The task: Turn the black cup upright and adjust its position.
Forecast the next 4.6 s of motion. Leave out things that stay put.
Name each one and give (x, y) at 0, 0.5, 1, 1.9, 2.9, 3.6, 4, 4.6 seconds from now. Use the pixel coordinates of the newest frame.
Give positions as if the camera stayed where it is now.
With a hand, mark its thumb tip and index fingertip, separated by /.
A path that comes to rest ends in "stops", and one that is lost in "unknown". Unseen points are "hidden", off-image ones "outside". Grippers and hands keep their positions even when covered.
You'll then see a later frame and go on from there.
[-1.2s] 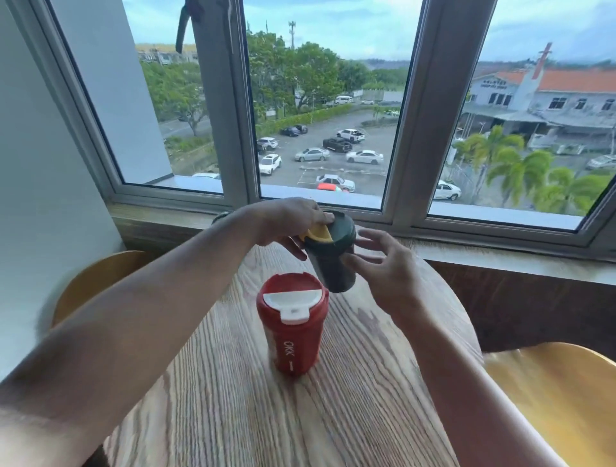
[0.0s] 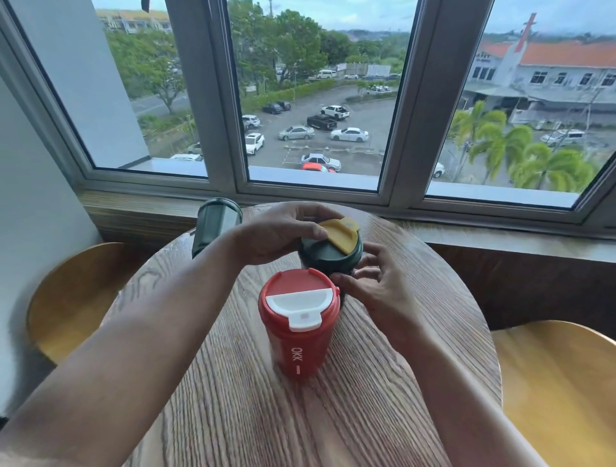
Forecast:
dark green-black cup with yellow lid flap: (216, 227) (216, 227) (216, 227) (171, 220) (157, 259) (212, 266) (212, 267) (209, 274)
left hand: (325, 237)/(342, 223) (325, 239)/(347, 227) (267, 189)/(262, 184) (245, 237)/(225, 196) (234, 261)/(252, 230) (267, 299)/(254, 246) (272, 305)/(255, 252) (277, 308)/(250, 246)
right hand: (332, 279)/(351, 247) (340, 280)/(353, 255) (357, 256)/(360, 241) (257, 204)/(250, 188) (277, 227)/(257, 223) (336, 249)/(334, 233) (334, 249)/(333, 239) (337, 248)/(332, 242)

